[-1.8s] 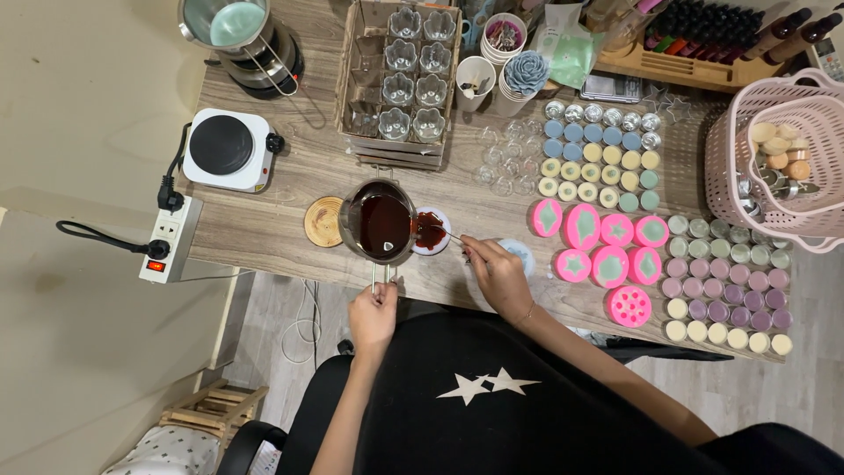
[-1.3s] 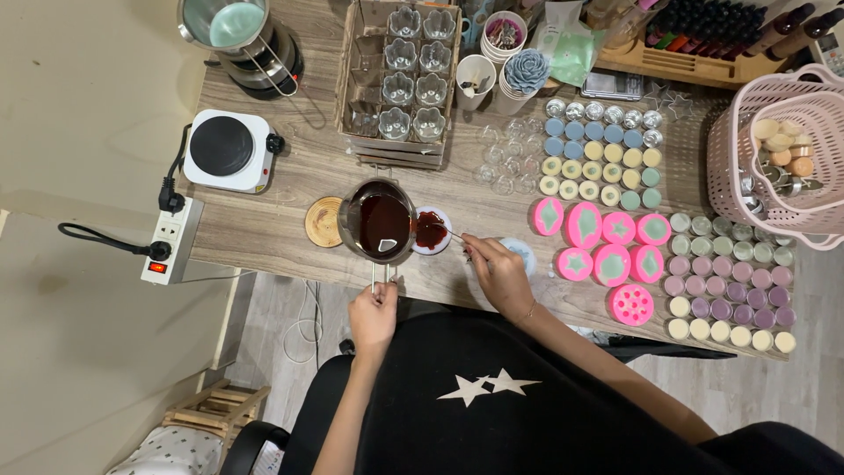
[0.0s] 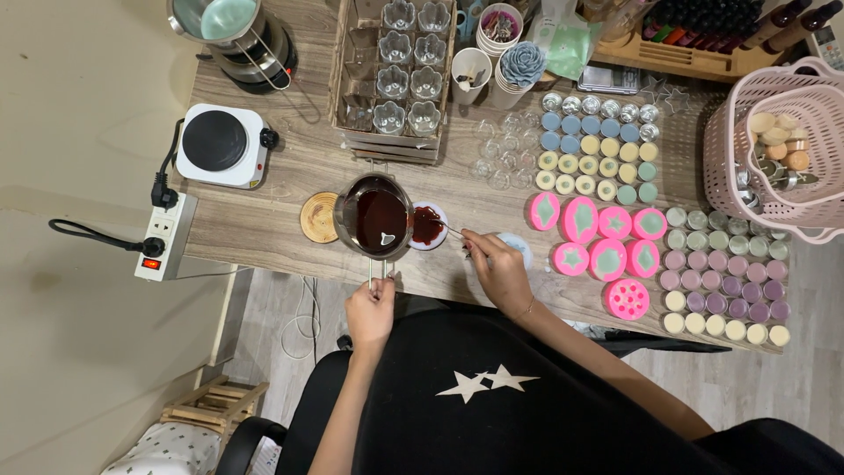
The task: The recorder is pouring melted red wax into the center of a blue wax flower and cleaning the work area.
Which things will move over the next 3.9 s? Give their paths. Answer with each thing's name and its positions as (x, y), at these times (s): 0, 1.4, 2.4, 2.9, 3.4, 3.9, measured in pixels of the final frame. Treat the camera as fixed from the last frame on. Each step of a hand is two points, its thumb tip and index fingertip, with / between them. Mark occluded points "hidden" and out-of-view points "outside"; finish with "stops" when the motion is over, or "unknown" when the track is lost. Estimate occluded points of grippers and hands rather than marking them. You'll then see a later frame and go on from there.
steel melting pot with red wax: (374, 218) (375, 218) (372, 218) (370, 219) (371, 223) (343, 227)
left hand: (388, 279)/(388, 291) (388, 279)/(385, 295) (389, 279)/(389, 291) (388, 280)/(390, 301) (390, 284)/(394, 305) (370, 283)/(373, 303)
right hand: (469, 247)/(464, 231) (471, 246)/(465, 230) (476, 242)/(468, 229) (495, 227)/(482, 224) (481, 224)/(470, 223) (503, 223)/(490, 221)

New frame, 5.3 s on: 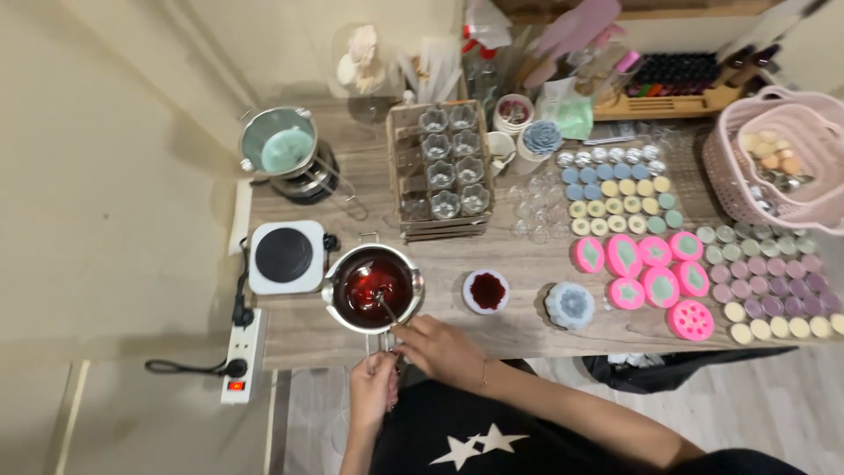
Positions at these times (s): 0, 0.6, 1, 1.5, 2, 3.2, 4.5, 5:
steel melting pot with red wax: (373, 288) (361, 282) (356, 280) (355, 281) (373, 302) (389, 301) stops
green and white tissue pack: (568, 111) (568, 111) (563, 91) (566, 94) (598, 94) (505, 318) (548, 109) (570, 111)
white paper tissue: hidden hidden hidden hidden hidden (543, 290) outside (684, 296)
left hand: (393, 355)/(395, 373) (389, 349)/(390, 371) (397, 345)/(400, 370) (394, 346)/(403, 356) (396, 362)/(403, 377) (510, 320)/(529, 310) (552, 126)/(550, 127) (668, 278)/(664, 269)
right hand: (404, 351)/(396, 328) (550, 106)/(558, 98) (571, 83)/(576, 75) (580, 69)/(577, 64) (640, 68)/(630, 62) (601, 286)/(566, 295) outside (721, 264)/(702, 250)

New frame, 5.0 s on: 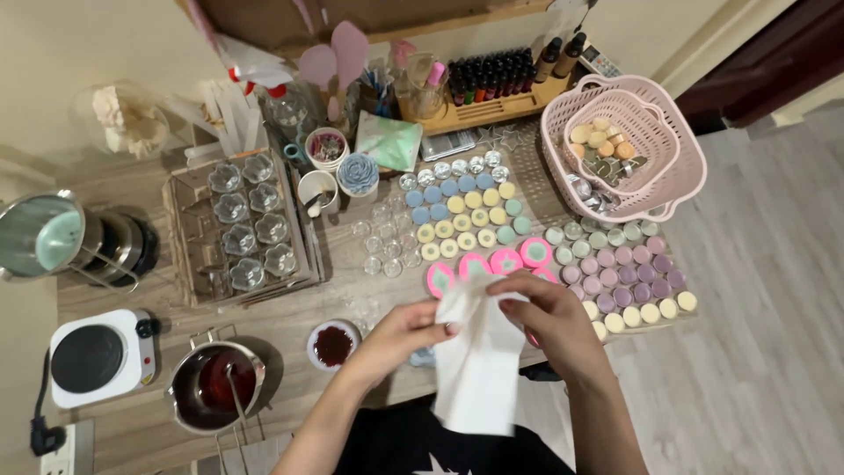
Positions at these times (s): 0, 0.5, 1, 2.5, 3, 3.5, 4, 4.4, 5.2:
steel melting pot with red wax: (216, 387) (216, 387) (216, 387) (255, 361) (238, 374) stops
white paper tissue: (477, 350) (419, 396) (352, 410) (292, 378) (315, 378) (261, 388) (265, 427) (344, 423) (317, 343)
left hand: (456, 335)/(468, 317) (371, 408)/(385, 390) (319, 431)/(325, 432) (260, 424)/(268, 432) (204, 439)/(183, 433) (210, 405)/(239, 401) (254, 424)/(274, 412) (323, 434)/(327, 421) (277, 456)/(256, 437)
right hand: (510, 310)/(495, 296) (435, 362)/(426, 353) (358, 378)/(346, 375) (288, 361)/(296, 360) (321, 358)/(312, 356) (272, 372)/(267, 358) (272, 404)/(272, 380) (362, 398)/(358, 383) (332, 343)/(319, 330)

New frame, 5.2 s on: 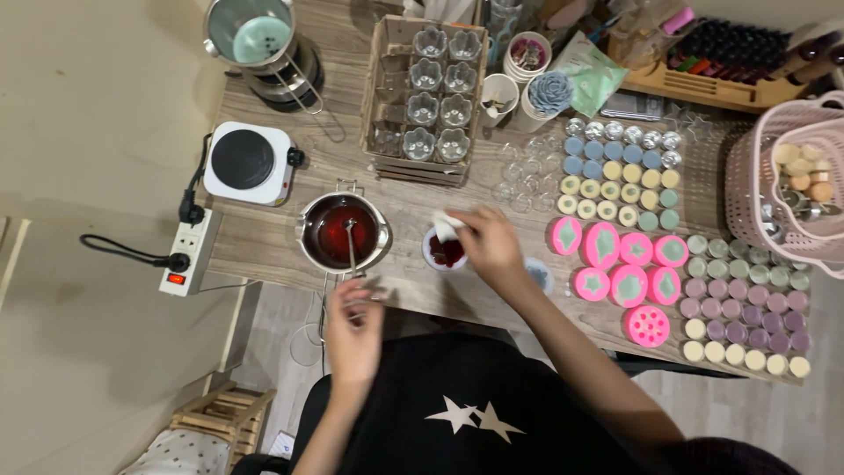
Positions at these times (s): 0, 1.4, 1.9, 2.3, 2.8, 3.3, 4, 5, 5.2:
white paper tissue: (446, 226) (404, 257) (423, 280) (447, 307) (585, 329) (714, 387) hidden hidden hidden
blue wax flower: (550, 92) (550, 92) (550, 92) (550, 92) (550, 92) (550, 92) (550, 92) (569, 96) (562, 96)
left hand: (383, 306)/(368, 283) (286, 268)/(269, 252) (304, 250)/(287, 219) (432, 289)/(442, 265) (584, 321)/(570, 331) (696, 369)/(693, 378) (708, 405)/(689, 403) (545, 302)/(546, 274) (502, 281)/(500, 248)
right hand: (460, 231)/(451, 215) (413, 284)/(404, 266) (422, 316)/(419, 308) (445, 305)/(437, 294) (602, 327)/(597, 310) (736, 395)/(754, 378) (628, 360)/(647, 364) (567, 125)/(605, 82) (550, 109)/(598, 65)

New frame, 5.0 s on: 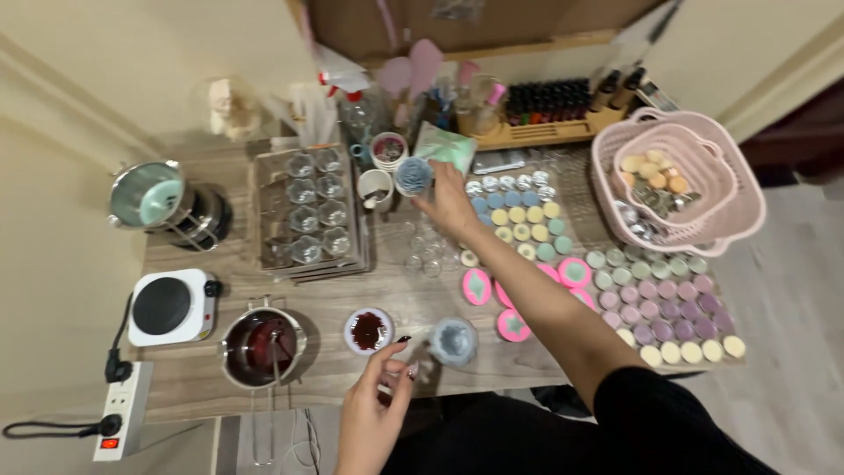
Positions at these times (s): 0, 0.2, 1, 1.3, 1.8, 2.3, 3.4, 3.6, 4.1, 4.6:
blue wax flower: (413, 175) (415, 174) (426, 170) (431, 157) (364, 229) (361, 251) (365, 288) (376, 277) (388, 267) (403, 266)
left hand: (410, 376)/(405, 347) (369, 367)/(362, 334) (341, 353)/(340, 319) (338, 349)/(340, 320) (355, 278)/(347, 228) (333, 280)/(352, 246) (303, 305)/(363, 283) (324, 304)/(367, 273) (356, 294)/(377, 265) (361, 321)/(383, 274)
right hand: (416, 201)/(430, 160) (405, 189)/(430, 145) (416, 186)/(436, 151) (420, 176)/(440, 138) (348, 277)/(353, 183) (343, 314)/(367, 191) (417, 287)/(399, 258) (433, 290)/(421, 263) (432, 272)/(411, 256) (453, 259)/(417, 257)

